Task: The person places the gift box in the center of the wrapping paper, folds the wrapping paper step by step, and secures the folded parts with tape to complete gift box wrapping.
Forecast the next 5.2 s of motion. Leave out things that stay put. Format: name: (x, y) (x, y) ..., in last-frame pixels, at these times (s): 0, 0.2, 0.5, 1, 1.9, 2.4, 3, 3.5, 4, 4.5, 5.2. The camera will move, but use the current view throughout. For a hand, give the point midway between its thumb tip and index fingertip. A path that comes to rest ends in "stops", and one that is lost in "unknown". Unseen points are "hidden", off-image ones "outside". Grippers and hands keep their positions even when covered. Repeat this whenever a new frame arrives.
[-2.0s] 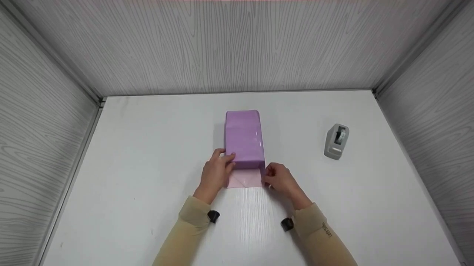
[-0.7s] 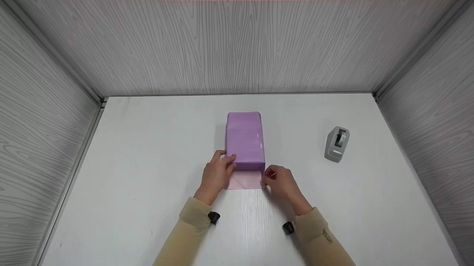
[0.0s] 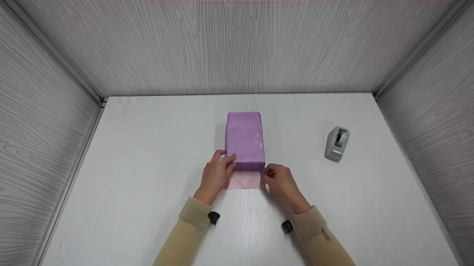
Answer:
right hand: (261, 173) (260, 173) (253, 172) (251, 171) (250, 175) (248, 182) (240, 197) (252, 182) (242, 197) (252, 175) (256, 154)

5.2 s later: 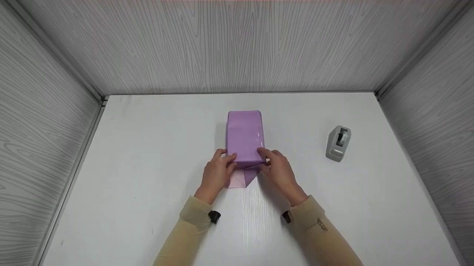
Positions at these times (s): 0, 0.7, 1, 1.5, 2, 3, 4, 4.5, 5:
left hand: (233, 154) (230, 158) (225, 165) (223, 162) (223, 165) (223, 168) (222, 174) (222, 176) (227, 173)

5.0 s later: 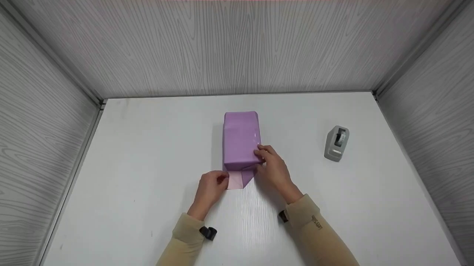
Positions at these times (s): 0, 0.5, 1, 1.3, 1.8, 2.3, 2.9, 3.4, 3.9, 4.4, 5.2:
left hand: (225, 174) (231, 176) (232, 177) (232, 178) (233, 178) (233, 178) (235, 181) (236, 182) (234, 184) (238, 192) (240, 191)

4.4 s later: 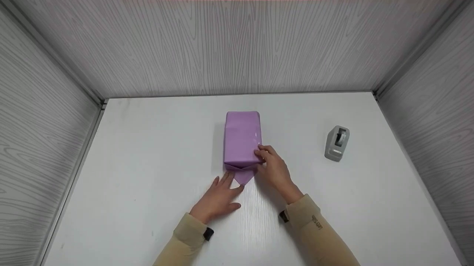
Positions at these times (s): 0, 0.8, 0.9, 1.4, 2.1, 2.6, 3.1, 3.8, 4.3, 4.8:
left hand: (238, 191) (240, 190) (241, 193) (244, 197) (236, 187) (238, 185) (240, 181) (239, 177) (239, 168) (238, 161)

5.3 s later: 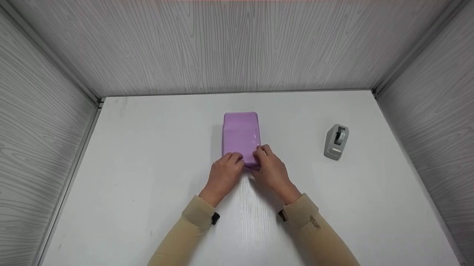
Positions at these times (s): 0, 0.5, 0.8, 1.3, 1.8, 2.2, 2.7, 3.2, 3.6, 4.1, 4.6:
right hand: (249, 159) (249, 156) (248, 157) (248, 158) (249, 158) (249, 158) (249, 159) (263, 156) (306, 147) (342, 143) (337, 143)

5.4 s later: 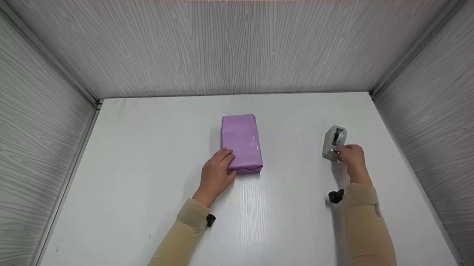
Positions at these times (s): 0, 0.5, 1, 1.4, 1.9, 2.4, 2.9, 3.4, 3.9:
piece of clear tape: hidden hidden (335, 148) (335, 151) (333, 153) (333, 156) (332, 157) stops
right hand: (337, 144) (337, 143) (338, 146) (337, 149) (335, 152) (332, 155) (332, 156) (334, 155) (332, 158)

